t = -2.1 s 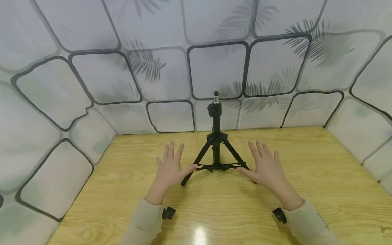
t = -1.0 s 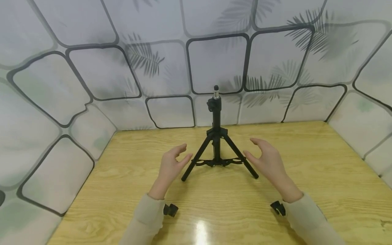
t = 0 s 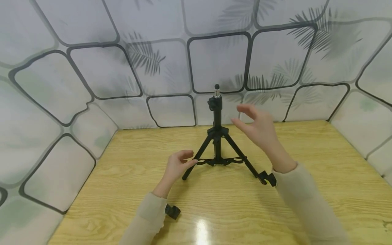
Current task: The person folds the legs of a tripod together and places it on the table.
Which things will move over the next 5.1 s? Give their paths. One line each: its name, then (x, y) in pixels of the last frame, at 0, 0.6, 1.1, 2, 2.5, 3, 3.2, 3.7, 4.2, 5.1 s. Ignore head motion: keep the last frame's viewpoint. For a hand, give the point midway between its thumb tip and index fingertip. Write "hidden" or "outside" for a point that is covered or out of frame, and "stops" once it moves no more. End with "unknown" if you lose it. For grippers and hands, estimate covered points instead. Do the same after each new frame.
left hand: (196, 156) (197, 160) (197, 163) (198, 161) (198, 157) (199, 157) (199, 157) (202, 158) (202, 157) (205, 154)
right hand: (234, 114) (218, 96) (214, 95) (214, 98) (214, 98) (214, 97) (215, 98) stops

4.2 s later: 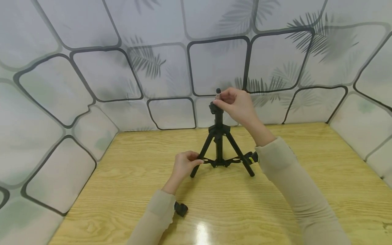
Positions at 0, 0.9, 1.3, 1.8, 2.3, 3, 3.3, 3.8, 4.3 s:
left hand: (202, 158) (204, 155) (205, 154) (206, 153) (208, 152) (209, 151) (210, 150) stops

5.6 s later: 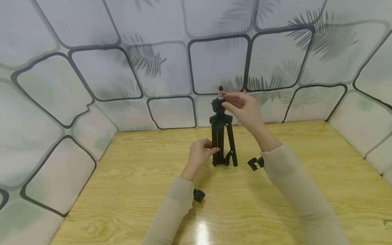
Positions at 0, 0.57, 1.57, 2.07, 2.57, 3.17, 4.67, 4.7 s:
right hand: (223, 101) (230, 128) (230, 140) (228, 138) (228, 139) (233, 136) (228, 140) (228, 140)

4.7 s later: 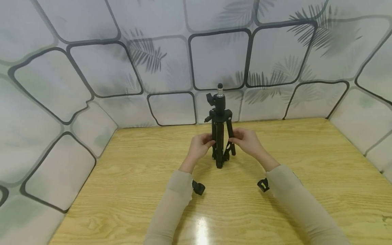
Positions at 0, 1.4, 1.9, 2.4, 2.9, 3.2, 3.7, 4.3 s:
right hand: (229, 137) (229, 141) (229, 140) (226, 140) (225, 140) (226, 149) (224, 154) (223, 154)

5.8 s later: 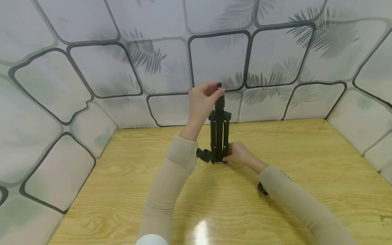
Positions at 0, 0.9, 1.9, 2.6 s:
black folding tripod: (219, 127) (206, 129) (213, 148) (217, 154)
left hand: (222, 88) (175, 103) (173, 146) (177, 156)
right hand: (223, 156) (234, 144) (245, 145) (246, 148)

